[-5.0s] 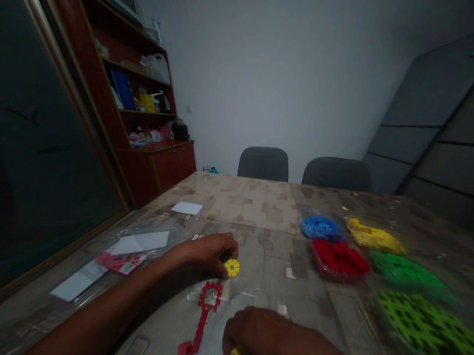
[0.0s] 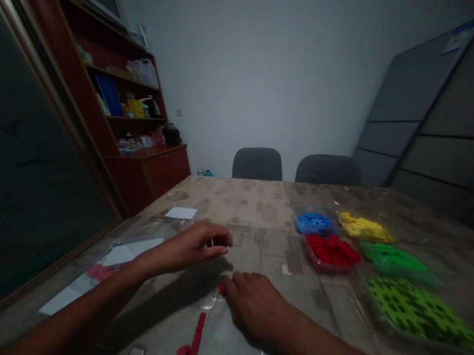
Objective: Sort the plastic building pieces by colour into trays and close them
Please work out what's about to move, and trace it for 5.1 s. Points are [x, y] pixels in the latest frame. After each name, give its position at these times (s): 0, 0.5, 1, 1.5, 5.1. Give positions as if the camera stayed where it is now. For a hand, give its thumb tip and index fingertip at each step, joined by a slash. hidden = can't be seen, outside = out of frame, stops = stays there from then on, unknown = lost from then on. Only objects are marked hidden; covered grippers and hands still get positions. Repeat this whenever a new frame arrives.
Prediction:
red bar piece: [198, 333] [219, 318] [237, 306] hidden hidden
right hand: [231, 302]/[227, 297] [336, 252]/[316, 237] [382, 299]/[355, 284] [389, 289]/[361, 276] unknown

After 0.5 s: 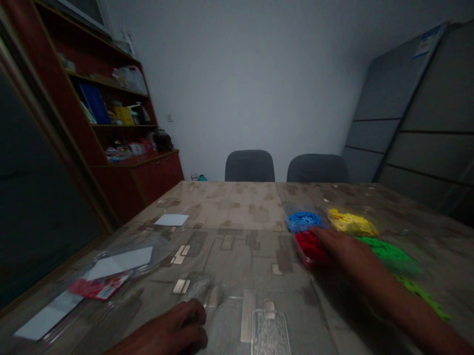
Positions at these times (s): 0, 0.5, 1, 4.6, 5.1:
red bar piece: [208, 323] [226, 311] hidden hidden hidden
plain clear plastic lid: hidden hidden hidden [140, 241] [137, 227]
right hand: [324, 249]/[305, 235] [365, 290]/[341, 279] [371, 280]/[345, 270] unknown

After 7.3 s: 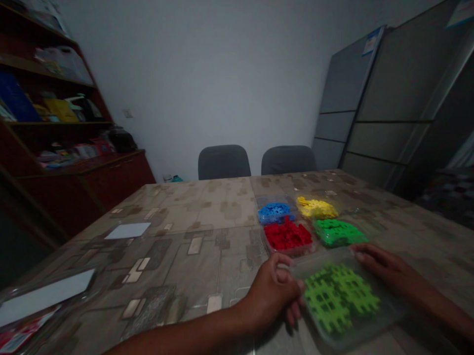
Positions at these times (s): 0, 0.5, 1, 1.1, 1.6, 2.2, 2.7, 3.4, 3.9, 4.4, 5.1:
plain clear plastic lid: [347, 293] [341, 295] [341, 294] [341, 295] [341, 296] [339, 296] [344, 290] [372, 285] [382, 297] [374, 302] [369, 300]
tray of lime green pieces: [341, 300] [341, 300] [341, 300] [341, 300] [341, 300] [341, 300] [341, 300] [366, 291] [376, 303] [369, 306] [364, 306]
left hand: [311, 282]/[292, 267] [300, 283]/[287, 270] [300, 282]/[288, 271] [300, 283]/[287, 271] [300, 277]/[285, 272] [296, 282]/[286, 282] [300, 272]/[289, 278] [333, 278]/[315, 277] [340, 284]/[319, 281] [342, 302]/[315, 272] [347, 325]/[323, 264]
right hand: [354, 255]/[351, 257] [347, 252]/[343, 258] [343, 251]/[345, 261] [344, 252]/[347, 262] [346, 258]/[352, 270] [354, 250]/[344, 261] [362, 250]/[354, 250] unknown

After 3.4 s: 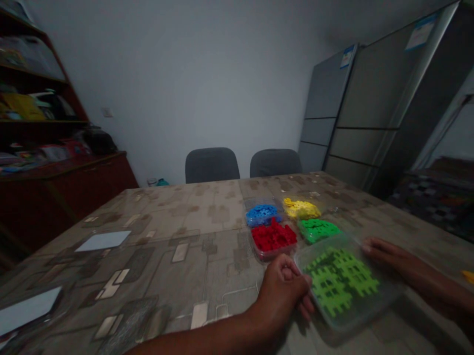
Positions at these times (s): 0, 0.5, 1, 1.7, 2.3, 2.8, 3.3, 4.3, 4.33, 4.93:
plain clear plastic lid: [347, 279] [356, 289] [351, 294] [348, 293] [345, 297] [343, 296] [342, 296] [410, 231] [411, 230] [394, 226]
tray of lime green pieces: [341, 285] [349, 295] [344, 299] [341, 299] [340, 302] [340, 302] [340, 304] [410, 241] [411, 239] [397, 234]
left hand: [315, 275]/[299, 276] [320, 281]/[302, 279] [323, 297]/[299, 271] [328, 319]/[307, 262] outside/[312, 266] outside/[318, 268] outside/[323, 267] outside/[364, 292] outside/[364, 293] outside/[356, 311]

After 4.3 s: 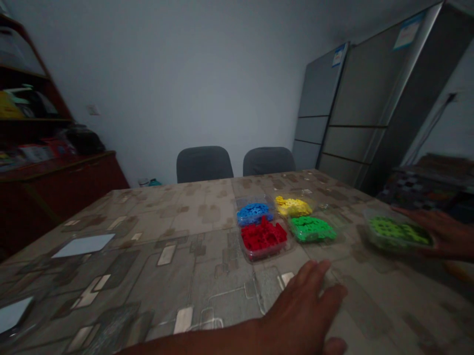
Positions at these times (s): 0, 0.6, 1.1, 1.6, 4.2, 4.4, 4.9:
plain clear plastic lid: [398, 226] [379, 223] [349, 218] stops
tray of lime green pieces: [398, 235] [372, 231] [327, 226] stops
tray of red pieces: [264, 239] [264, 239] [264, 239] [261, 240] [253, 285] [250, 293] [247, 287]
clear lid with label: [14, 315] [14, 315] [14, 315] [14, 315] [199, 288] [224, 286] [227, 267]
left hand: outside/[350, 291] outside/[342, 309] outside/[306, 344] [190, 337]/[210, 322] [208, 349]/[231, 231] [237, 346]/[248, 235] [200, 256]/[206, 247]

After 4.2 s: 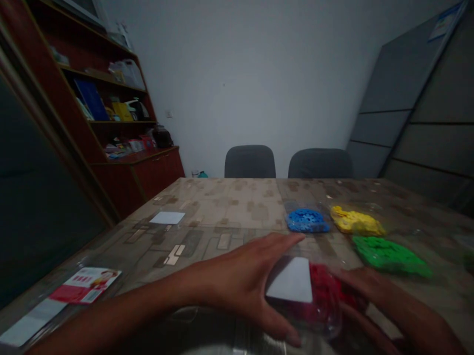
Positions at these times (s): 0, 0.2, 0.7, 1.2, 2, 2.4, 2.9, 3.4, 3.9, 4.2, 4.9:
tray of red pieces: [326, 299] [324, 307] [318, 299] [318, 299] [316, 298] [318, 299] [319, 300] [320, 301] stops
clear lid with label: [296, 288] [316, 294] [321, 275] [319, 287] stops
left hand: [293, 348]/[306, 236] outside/[324, 245] [278, 253]/[281, 245] [283, 258]/[284, 251] [283, 254]/[285, 251] [286, 263]/[282, 251] [287, 261]/[281, 252] [287, 262]/[281, 251] [288, 266]/[275, 257] [288, 270]/[275, 258] [287, 272]/[276, 258]
right hand: [352, 310]/[325, 281] [350, 305]/[323, 283] [366, 267]/[366, 290] [351, 273]/[338, 260] [344, 264]/[330, 255] [345, 261]/[330, 254] [349, 261]/[330, 258] [345, 265]/[328, 257] [346, 263]/[328, 257] [348, 261]/[327, 260] [361, 280]/[339, 276]

